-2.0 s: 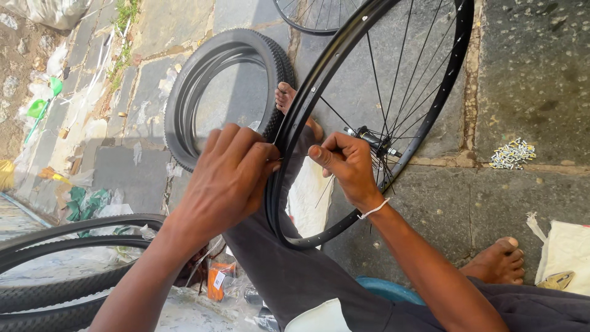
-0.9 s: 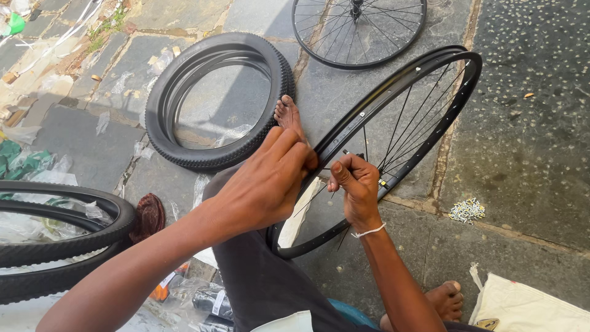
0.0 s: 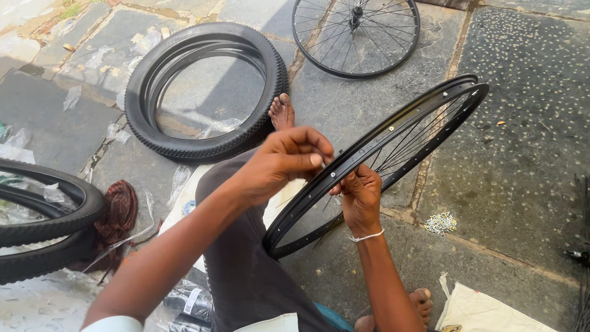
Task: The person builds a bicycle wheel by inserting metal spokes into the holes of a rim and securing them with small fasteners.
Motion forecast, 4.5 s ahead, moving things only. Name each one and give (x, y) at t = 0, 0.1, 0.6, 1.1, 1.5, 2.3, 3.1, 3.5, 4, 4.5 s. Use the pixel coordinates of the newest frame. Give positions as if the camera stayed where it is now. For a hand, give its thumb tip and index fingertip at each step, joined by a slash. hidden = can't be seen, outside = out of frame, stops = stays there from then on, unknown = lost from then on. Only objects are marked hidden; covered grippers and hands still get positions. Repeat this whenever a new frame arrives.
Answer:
black bicycle wheel, partly laced with spokes: (378, 164) (377, 165) (388, 157) (388, 161) (385, 162) (371, 148) (379, 153) (380, 152) (376, 158) (404, 134)
left hand: (321, 156)/(328, 148) (335, 167)/(347, 154) (339, 164)/(348, 142) (328, 167)/(345, 128) (326, 158)/(342, 130) (353, 171)/(346, 153) (328, 165)/(317, 166) (325, 167)/(318, 163) (397, 103)/(393, 110) (372, 174)/(371, 154)
right hand: (353, 173)/(342, 177) (357, 175)/(345, 173) (355, 175)/(346, 181) (339, 170)/(332, 180) (338, 170)/(329, 180) (364, 87)/(379, 92) (365, 100)/(380, 107) (366, 106)/(384, 111) (393, 102)/(400, 96) unknown

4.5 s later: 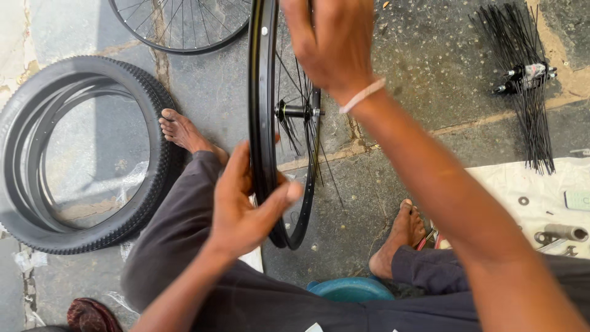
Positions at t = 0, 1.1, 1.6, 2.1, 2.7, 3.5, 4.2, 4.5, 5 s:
black bicycle wheel, partly laced with spokes: (286, 106) (271, 109) (276, 109) (298, 106) (271, 96) (281, 98) (267, 120) stops
small silver spoke nipple: hidden hidden hidden hidden hidden (375, 67) (297, 121) hidden hidden
left hand: (280, 173)/(270, 145) (288, 195)/(265, 178) (279, 192)/(249, 147) (305, 164)/(285, 145) (295, 170)/(264, 135) (325, 161)/(304, 137) (328, 150)/(302, 127) (325, 150)/(304, 125) (251, 133)/(243, 106)

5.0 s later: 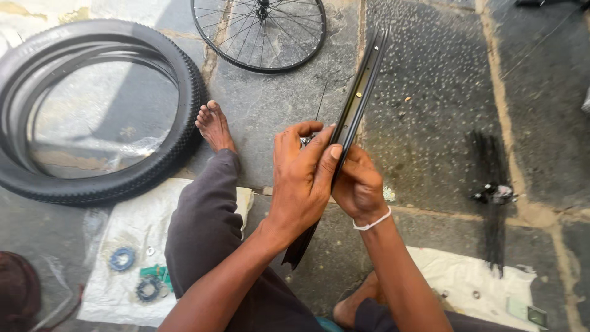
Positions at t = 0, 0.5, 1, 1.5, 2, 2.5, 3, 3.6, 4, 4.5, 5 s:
black bicycle wheel, partly laced with spokes: (336, 143) (340, 135) (342, 136) (342, 139) (350, 138) (350, 129) (365, 120) (363, 118) (360, 129) (359, 131) (346, 141)
left hand: (335, 147)/(331, 125) (290, 132)/(291, 115) (292, 133)/(293, 116) (292, 135)/(294, 119) (307, 159)/(283, 101) (339, 188)/(319, 169) (382, 187)/(359, 176) (393, 177)/(368, 170) (397, 170)/(369, 169) (387, 176)/(372, 162) (385, 178)/(367, 168)
right hand: (346, 157)/(329, 143) (291, 142)/(276, 134) (291, 138)/(275, 148) (299, 136)/(280, 146) (331, 152)/(318, 124) (381, 206)/(383, 202) (363, 204)/(366, 199) (359, 197)/(365, 194) (361, 196)/(367, 194) (398, 155)/(402, 147) (404, 162)/(410, 139)

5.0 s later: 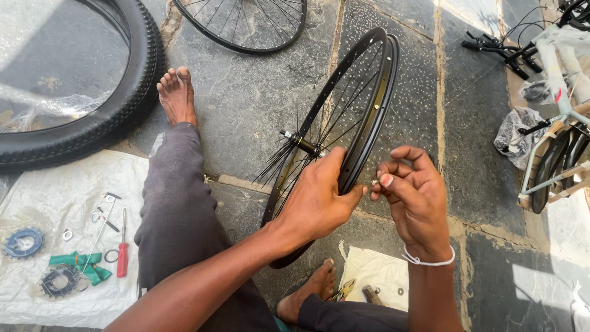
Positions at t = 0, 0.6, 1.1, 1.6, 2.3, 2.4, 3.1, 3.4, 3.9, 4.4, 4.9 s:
black bicycle wheel, partly laced with spokes: (332, 146) (332, 146) (333, 145) (328, 148) (338, 147) (338, 143) (350, 140) (348, 141) (351, 144) (334, 140) (316, 130)
small silver spoke nipple: (375, 183) (354, 187) (379, 173) (356, 169) hidden hidden hidden hidden hidden hidden hidden
left hand: (365, 189)/(348, 175) (355, 185)/(347, 171) (365, 187)/(342, 178) (372, 185)/(351, 174) (352, 166)/(337, 168) (338, 157)/(333, 142) (309, 144)/(306, 119) (309, 146)/(305, 118) (316, 148)/(313, 123) (332, 141)/(328, 123) (320, 159)/(317, 132)
right hand: (383, 174)/(390, 153) (355, 191)/(357, 181) (381, 176)/(381, 166) (361, 173)/(364, 148) (369, 149)/(363, 145) (334, 159)/(319, 150) (300, 158)/(284, 137) (302, 157)/(285, 137) (307, 155)/(288, 136) (310, 158)/(312, 154) (266, 153)/(273, 150)

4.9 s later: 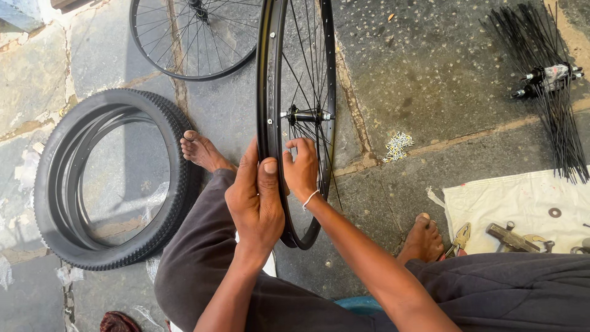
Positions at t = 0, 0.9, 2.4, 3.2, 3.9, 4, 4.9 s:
black bicycle wheel, partly laced with spokes: (297, 111) (301, 114) (294, 110) (299, 117) (301, 107) (300, 108) (286, 118)
left hand: (270, 162)/(259, 133) (274, 166)/(265, 138) (308, 187)/(275, 149) (330, 179)/(307, 157) (336, 182)/(319, 163) (336, 182)/(318, 163) (345, 169)/(322, 143)
right hand: (288, 151)/(292, 145) (281, 154)/(280, 147) (311, 140)/(320, 145) (389, 160)/(388, 153) (380, 157)/(385, 158) (379, 156)/(385, 157) (323, 149)/(322, 140)

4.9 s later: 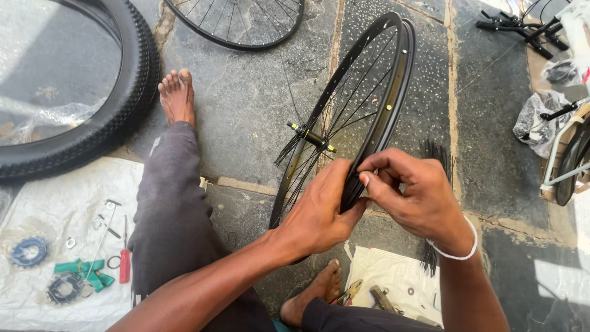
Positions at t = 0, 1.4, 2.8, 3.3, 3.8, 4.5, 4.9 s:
black bicycle wheel, partly laced with spokes: (341, 136) (345, 137) (345, 141) (332, 129) (354, 121) (343, 135) (343, 137)
left hand: (366, 203)/(359, 173) (350, 166)/(348, 132) (351, 181)/(337, 125) (311, 215)/(276, 175) (333, 203)/(328, 184) (335, 225)/(323, 202) (334, 227)/(323, 204)
right hand: (363, 179)/(364, 172) (348, 169)/(332, 153) (342, 165)/(328, 144) (365, 170)/(366, 166) (317, 206)/(322, 200) stops

